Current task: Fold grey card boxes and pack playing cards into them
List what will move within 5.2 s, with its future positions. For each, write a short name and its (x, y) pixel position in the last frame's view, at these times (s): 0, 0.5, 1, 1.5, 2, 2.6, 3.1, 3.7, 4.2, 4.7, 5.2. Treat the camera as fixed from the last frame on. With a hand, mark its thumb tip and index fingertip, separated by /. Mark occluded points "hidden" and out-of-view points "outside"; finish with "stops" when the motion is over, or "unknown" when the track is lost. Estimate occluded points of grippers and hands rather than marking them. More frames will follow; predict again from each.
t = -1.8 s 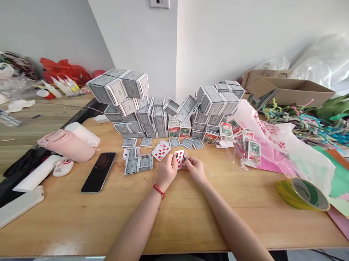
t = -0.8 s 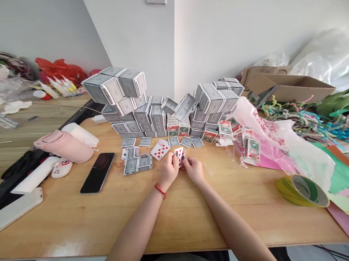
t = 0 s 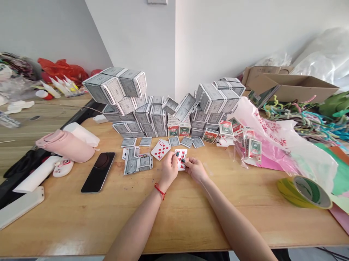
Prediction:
left hand: (177, 155)/(175, 163) (185, 160)/(186, 157) (181, 156)/(183, 156) (177, 154)/(180, 155) (175, 155)/(175, 149) (175, 155)/(175, 150) (177, 156)/(176, 151) (177, 157)/(180, 156) (176, 157)/(178, 150) (176, 157)/(179, 154) (176, 158)/(179, 155)
right hand: (184, 160)/(185, 164) (183, 163)/(179, 160) (182, 164)/(180, 163) (186, 158)/(187, 160) (186, 159)/(186, 148) (185, 159)/(187, 147) (187, 157)/(185, 154) (187, 159)/(185, 155) (186, 158)/(183, 151) (186, 158)/(184, 154) (187, 158)/(186, 156)

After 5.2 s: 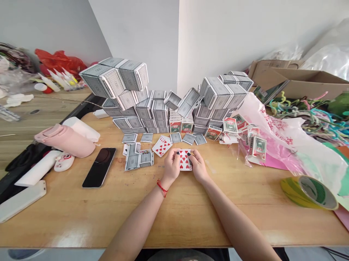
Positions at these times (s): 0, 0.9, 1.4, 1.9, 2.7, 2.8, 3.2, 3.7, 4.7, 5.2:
pair of red heart playing cards with grey backs: (184, 159) (184, 162) (184, 167) (185, 162) (184, 162) (184, 161) (185, 161) (185, 158) (183, 159) (183, 161)
left hand: (178, 155)/(181, 152) (177, 156)/(182, 157) (177, 158)/(183, 160) (183, 156)/(181, 161) (181, 155)/(180, 163) (182, 156)/(180, 163) (183, 157)/(181, 164) (183, 153)/(183, 156) (178, 153)/(181, 152) (179, 155)/(182, 155)
right hand: (189, 155)/(187, 153) (189, 157)/(189, 157) (187, 158)/(188, 159) (188, 155)/(188, 158) (185, 156)/(186, 158) (185, 157)/(186, 159) (185, 158)/(187, 161) (190, 153)/(189, 156) (186, 157)/(185, 156) (185, 159)/(185, 159)

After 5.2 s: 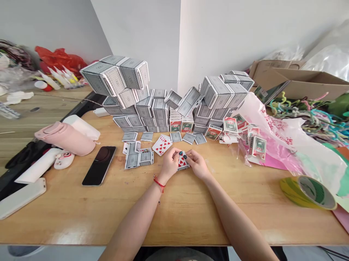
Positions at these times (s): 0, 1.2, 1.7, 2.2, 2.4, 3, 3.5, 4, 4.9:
left hand: (179, 154)/(182, 154) (180, 153)/(183, 153) (175, 153)/(179, 154) (175, 154)/(180, 151) (175, 154)/(181, 152) (174, 153)/(179, 157) (172, 148)/(176, 150) (181, 152)/(180, 153) (181, 154)/(180, 160)
right hand: (185, 157)/(185, 158) (189, 153)/(191, 156) (187, 155)/(187, 153) (187, 156)/(186, 154) (187, 156)/(186, 155) (185, 154)/(184, 157) (186, 155)/(185, 157) (184, 156)/(183, 157) (183, 159)/(185, 163)

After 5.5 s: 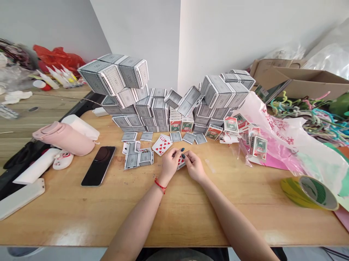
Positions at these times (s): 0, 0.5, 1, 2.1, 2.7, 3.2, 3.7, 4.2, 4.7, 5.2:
pair of red heart playing cards with grey backs: (182, 161) (184, 157) (184, 158) (182, 154) (183, 154) (183, 153) (185, 153) (187, 160) (196, 153) (190, 153)
left hand: (180, 151)/(180, 156) (180, 151)/(179, 159) (183, 152)/(180, 161) (177, 150)/(178, 158) (180, 152)/(181, 147) (177, 152)/(181, 146) (180, 150)/(183, 151) (184, 157)/(190, 156) (182, 153)/(180, 152) (189, 162)/(188, 160)
right hand: (184, 156)/(184, 160) (189, 153)/(189, 157) (189, 152)/(189, 160) (182, 157)/(182, 154) (187, 156)/(186, 149) (189, 155)/(187, 146) (192, 152)/(189, 147) (190, 154)/(187, 152) (200, 148)/(203, 149) (195, 150)/(194, 150)

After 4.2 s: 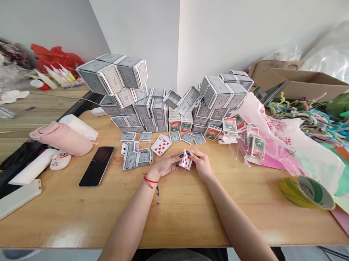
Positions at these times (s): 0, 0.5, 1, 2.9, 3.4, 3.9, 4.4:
pair of red heart playing cards with grey backs: (186, 160) (195, 154) (189, 153) (186, 154) (190, 156) (194, 154) (186, 152)
left hand: (183, 157)/(189, 156) (181, 153)/(179, 153) (188, 162)/(187, 160) (186, 161)/(185, 160) (187, 164)/(186, 163) (179, 150)/(182, 155) (183, 156)/(184, 154)
right hand: (189, 154)/(186, 153) (199, 148)/(202, 149) (194, 150)/(193, 150) (187, 155)/(187, 144) (189, 156)/(186, 152) (187, 156)/(192, 142) (183, 161)/(189, 144)

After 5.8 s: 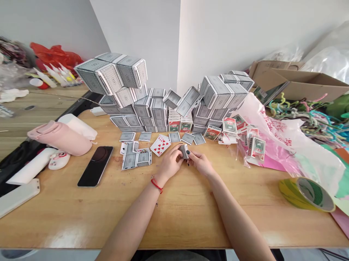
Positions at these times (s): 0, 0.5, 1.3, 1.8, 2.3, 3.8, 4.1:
left hand: (181, 159)/(183, 159) (180, 158)/(183, 158) (183, 158)/(183, 152) (182, 158)/(180, 142) (183, 159)/(182, 144) (181, 157)/(185, 146) (181, 158)/(184, 146)
right hand: (189, 153)/(184, 154) (190, 155)/(185, 156) (190, 151)/(186, 151) (192, 150)/(189, 150) (193, 150)/(193, 154) (189, 152)/(186, 159) (189, 153)/(186, 161)

